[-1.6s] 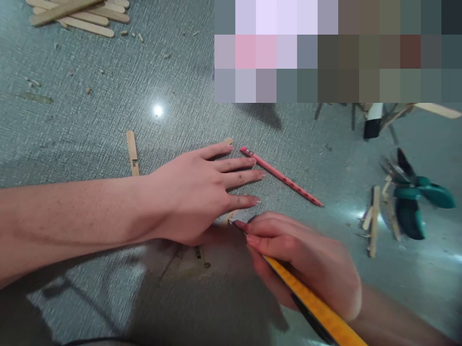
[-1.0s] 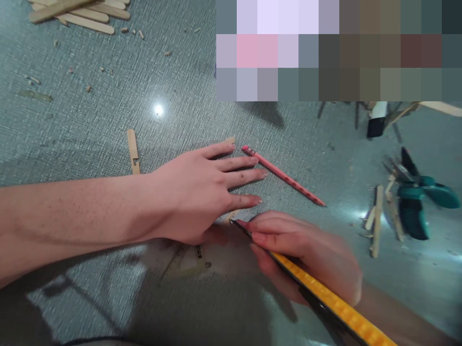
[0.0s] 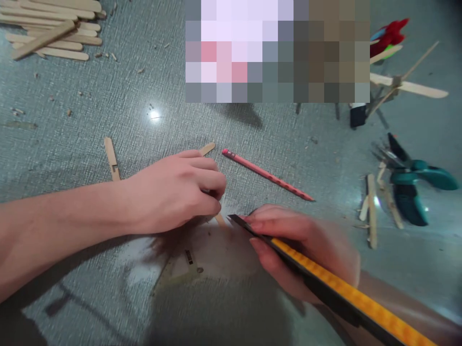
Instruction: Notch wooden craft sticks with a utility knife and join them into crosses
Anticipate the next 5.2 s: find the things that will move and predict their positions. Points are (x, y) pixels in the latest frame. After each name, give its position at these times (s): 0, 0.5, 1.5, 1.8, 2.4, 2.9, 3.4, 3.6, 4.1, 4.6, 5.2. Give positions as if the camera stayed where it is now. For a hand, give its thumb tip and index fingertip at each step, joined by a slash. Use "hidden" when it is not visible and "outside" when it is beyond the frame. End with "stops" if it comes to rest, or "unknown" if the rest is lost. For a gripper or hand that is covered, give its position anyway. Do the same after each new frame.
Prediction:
yellow and black utility knife: (332, 286) (312, 281) (298, 291) (295, 289) (304, 282) (300, 280) (293, 285) (293, 286) (313, 284) (311, 281) (336, 273)
left hand: (217, 203)/(210, 216) (217, 200)/(210, 215) (214, 211)/(196, 216) (211, 211)/(194, 216) (205, 204)/(188, 213) (211, 199)/(187, 213) (209, 199)/(190, 211) (206, 203)/(185, 211) (204, 206)/(188, 213) (207, 204)/(188, 213) (211, 198)/(201, 204)
right hand: (255, 237)/(250, 235) (245, 232)/(238, 232) (239, 237)/(234, 243) (241, 238)/(238, 246) (245, 233)/(234, 237) (239, 231)/(232, 233) (238, 235)/(234, 243) (241, 236)/(238, 245) (251, 237)/(239, 243) (243, 235)/(235, 235) (257, 229)/(255, 225)

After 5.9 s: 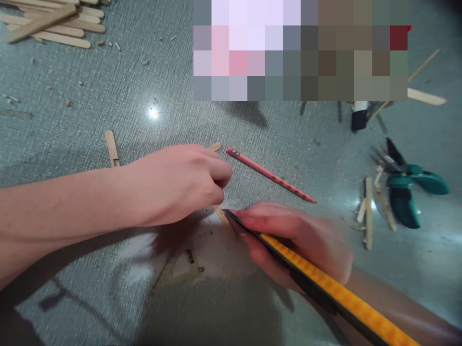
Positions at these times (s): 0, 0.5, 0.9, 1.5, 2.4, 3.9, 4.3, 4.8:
yellow and black utility knife: (318, 280) (301, 285) (294, 291) (313, 287) (349, 286) (304, 279) (287, 282) (287, 286)
right hand: (247, 234)/(241, 227) (244, 230)/(236, 231) (244, 236)/(241, 242) (251, 236)/(248, 236) (268, 233)/(271, 230) (247, 230)/(241, 227) (241, 233)/(232, 235) (243, 236)/(240, 245)

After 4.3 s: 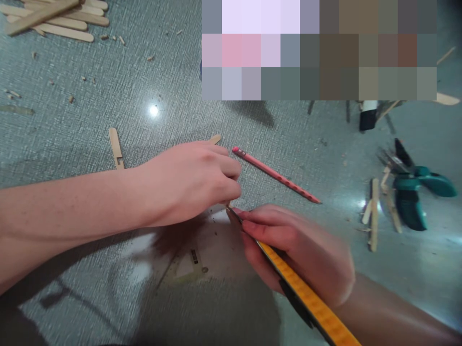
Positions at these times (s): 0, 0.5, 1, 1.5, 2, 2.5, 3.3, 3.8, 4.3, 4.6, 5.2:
yellow and black utility knife: (297, 286) (296, 290) (313, 286) (308, 283) (294, 285) (295, 287) (306, 286) (347, 281) (364, 278) (349, 288) (335, 283)
left hand: (227, 190)/(219, 203) (227, 197)/(218, 200) (227, 193)/(219, 205) (224, 191)/(218, 205) (226, 191)/(216, 205) (220, 191)/(216, 203) (221, 194)/(217, 209) (229, 189)/(228, 198) (233, 224)/(241, 193) (225, 228)/(249, 192) (220, 222)/(249, 192)
right hand: (247, 235)/(240, 236) (249, 237)/(247, 247) (251, 231)/(243, 233) (252, 230)/(247, 233) (251, 233)/(239, 241) (250, 235)/(245, 250) (251, 233)/(241, 236) (263, 231)/(259, 230) (271, 231)/(267, 228) (258, 232)/(258, 234) (252, 234)/(257, 241)

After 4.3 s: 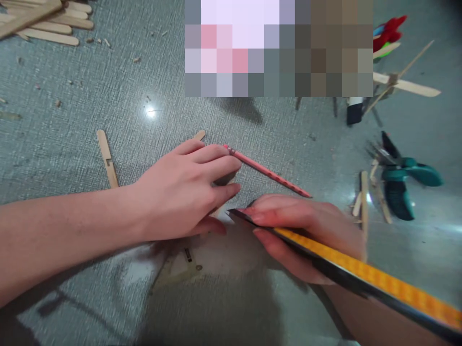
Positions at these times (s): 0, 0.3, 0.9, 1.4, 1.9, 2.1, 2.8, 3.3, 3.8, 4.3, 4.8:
yellow and black utility knife: (343, 268) (330, 278) (318, 274) (312, 273) (318, 280) (324, 283) (363, 261) (368, 263) (353, 264) (336, 271) (330, 271)
wooden craft stick: (219, 209) (219, 207) (219, 207) (219, 208) (218, 208) (219, 207) (210, 219) (216, 217) (211, 214) (213, 212) (219, 206)
left hand: (225, 221)/(232, 191) (218, 225)/(239, 189) (213, 220)/(240, 189) (219, 216)/(238, 188) (219, 220)/(238, 189) (219, 222)/(239, 189) (223, 198)/(227, 198) (217, 200)/(212, 208) (214, 222)/(232, 203) (219, 228)/(226, 190) (210, 187)/(211, 204)
right hand: (260, 226)/(254, 224) (248, 228)/(246, 230) (243, 230)/(245, 237) (243, 231)/(246, 240) (240, 230)/(245, 241) (241, 230)/(247, 240) (277, 228)/(282, 224) (272, 228)/(280, 224) (262, 230)/(265, 227) (253, 230)/(251, 229) (249, 225)/(249, 218)

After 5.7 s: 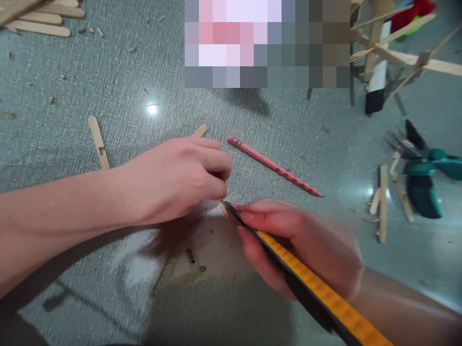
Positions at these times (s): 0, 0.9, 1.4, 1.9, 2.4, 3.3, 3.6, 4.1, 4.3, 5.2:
yellow and black utility knife: (303, 281) (302, 290) (334, 283) (345, 280) (346, 286) (334, 284) (324, 288) (316, 287) (313, 285) (315, 279)
wooden craft stick: (222, 205) (222, 206) (224, 207) (224, 207) (217, 215) (232, 205) (233, 204) (232, 203) (232, 202) (231, 196)
left hand: (219, 186)/(210, 204) (217, 183)/(200, 204) (219, 184)/(200, 205) (223, 186)/(216, 197) (210, 193)/(207, 214) (223, 223)/(218, 227) (228, 227)/(216, 228) (223, 235)/(212, 240) (222, 237)/(208, 246) (215, 218)/(205, 229)
right hand: (247, 231)/(239, 228) (248, 231)/(244, 241) (260, 228)/(258, 230) (265, 230)/(266, 220) (259, 237)/(261, 239) (266, 234)/(263, 229) (262, 237)/(259, 230) (258, 237)/(253, 229) (256, 238)/(254, 233) (251, 228)/(249, 221)

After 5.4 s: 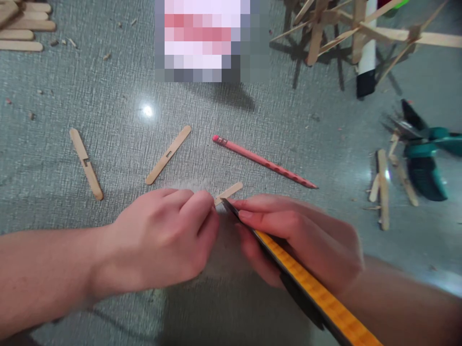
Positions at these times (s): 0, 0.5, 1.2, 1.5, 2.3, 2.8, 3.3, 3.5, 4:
yellow and black utility knife: (303, 279) (315, 280) (306, 275) (306, 275) (298, 278) (306, 275) (294, 280) (299, 283) (311, 278)
left hand: (208, 217)/(198, 231) (221, 204)/(236, 189) (216, 205)/(241, 188) (214, 205)/(240, 187) (222, 207)/(241, 183) (216, 207)/(242, 185) stops
right hand: (245, 232)/(236, 227) (247, 223)/(241, 228) (244, 220)/(243, 226) (244, 222)/(241, 228) (246, 228)/(257, 251) (247, 220)/(244, 226) (244, 224)/(243, 240) (244, 226)/(244, 240) (245, 223)/(243, 229)

